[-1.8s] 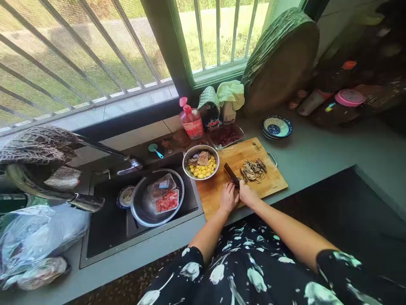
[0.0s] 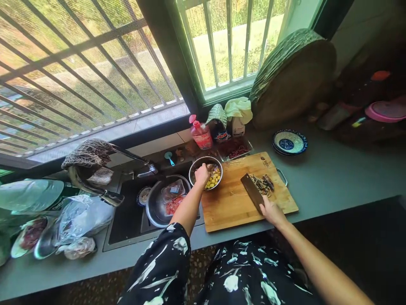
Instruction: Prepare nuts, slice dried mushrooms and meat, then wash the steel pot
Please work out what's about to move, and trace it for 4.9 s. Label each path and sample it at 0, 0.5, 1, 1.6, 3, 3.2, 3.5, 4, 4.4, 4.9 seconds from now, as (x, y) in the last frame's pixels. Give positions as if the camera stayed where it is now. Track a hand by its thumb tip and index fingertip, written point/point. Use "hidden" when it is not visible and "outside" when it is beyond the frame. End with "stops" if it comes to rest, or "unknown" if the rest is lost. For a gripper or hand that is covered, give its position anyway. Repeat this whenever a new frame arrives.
dark-bladed cleaver: (252, 191) (244, 191) (250, 186) (241, 190) (240, 188) stops
flat tan dried mushroom piece: (209, 169) (202, 169) (227, 182) (238, 203) stops
left hand: (211, 172)/(207, 168) (203, 171)/(204, 170) (226, 185)/(229, 181) (241, 205)/(243, 199) stops
right hand: (262, 204)/(262, 199) (252, 206)/(253, 202) (258, 200)/(259, 197) (250, 207)/(250, 204) (247, 206)/(248, 201) (246, 205)/(246, 200) (246, 203)/(248, 199) (246, 207)/(247, 202) (246, 201)/(250, 196) (247, 205)/(250, 201)

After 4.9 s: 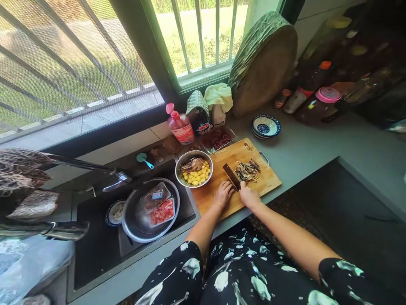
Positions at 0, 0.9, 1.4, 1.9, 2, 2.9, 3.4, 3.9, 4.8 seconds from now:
left hand: (235, 191)/(235, 186) (233, 192)/(234, 189) (232, 183)/(234, 182) (241, 169)/(235, 173) (241, 170)/(235, 174) (233, 193)/(234, 188) (229, 192)/(232, 189) (234, 164)/(234, 163) (234, 176)/(234, 172)

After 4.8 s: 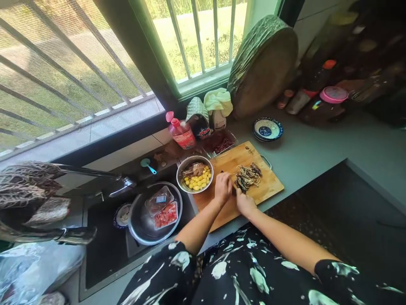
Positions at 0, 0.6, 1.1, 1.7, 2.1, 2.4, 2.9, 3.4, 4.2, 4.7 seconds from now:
dark-bladed cleaver: (232, 184) (232, 183) (225, 191) (231, 186) (236, 187) (240, 185) (240, 186) (230, 188) (225, 187) (232, 182)
ragged dried mushroom clump: (198, 169) (198, 169) (197, 171) (191, 168) (186, 173) (211, 174) (228, 193) (228, 198) (228, 196) (226, 194)
left hand: (233, 182)/(234, 177) (229, 200)/(232, 192) (197, 171)/(197, 167) (192, 171)/(190, 170) (191, 177)/(183, 167) (215, 180)/(209, 168) (229, 195)/(226, 191) (227, 198)/(226, 195) (231, 202)/(232, 198) (231, 204)/(231, 199)

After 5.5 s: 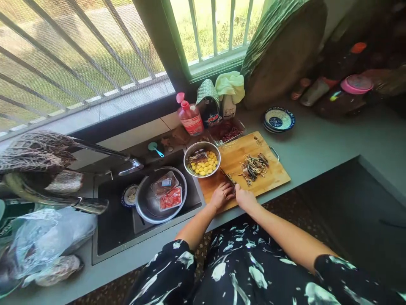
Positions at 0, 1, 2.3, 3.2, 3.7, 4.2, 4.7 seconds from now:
dark-bladed cleaver: (228, 178) (241, 181) (239, 174) (234, 176) (233, 176) (231, 173) (243, 167)
left hand: (235, 196)/(235, 189) (240, 193)/(239, 187) (234, 184)/(234, 180) (234, 185)/(237, 181) stops
right hand: (241, 193)/(241, 192) (254, 193)/(254, 192) (249, 188)/(252, 186) (246, 188)/(247, 186) (248, 186)/(247, 186) (244, 184)/(244, 183) (252, 179)/(254, 176)

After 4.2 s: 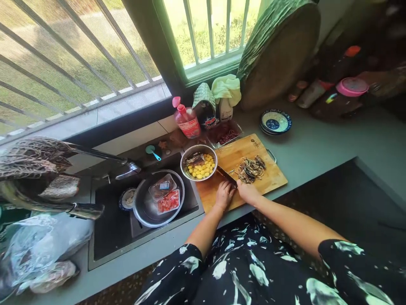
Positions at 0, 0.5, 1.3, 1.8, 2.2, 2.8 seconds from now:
dark-bladed cleaver: (227, 176) (240, 170) (234, 177) (240, 176) (233, 181) (236, 176)
left hand: (235, 190)/(234, 185) (233, 188)/(234, 186) (196, 159)/(197, 157) (198, 161)/(199, 158) (194, 159)/(193, 158) (194, 170)/(195, 166)
right hand: (240, 187)/(240, 186) (248, 182)/(250, 179) (241, 188)/(243, 186) (248, 187)/(250, 185) (243, 190)/(244, 187) (244, 189)/(245, 187)

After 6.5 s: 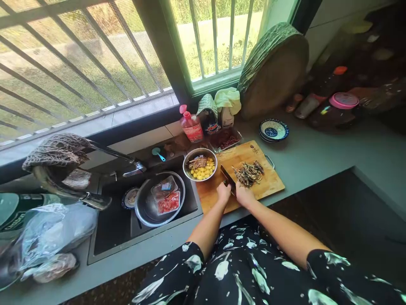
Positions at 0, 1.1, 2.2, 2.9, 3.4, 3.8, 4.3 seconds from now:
dark-bladed cleaver: (228, 179) (231, 176) (230, 175) (232, 182) (234, 184) stops
dark brown dried mushroom piece: (227, 183) hidden (233, 187) (237, 188) stops
right hand: (240, 191)/(238, 187) (239, 188)/(241, 183) (239, 188)/(241, 186) (238, 187)/(239, 185) (243, 196)/(244, 194) stops

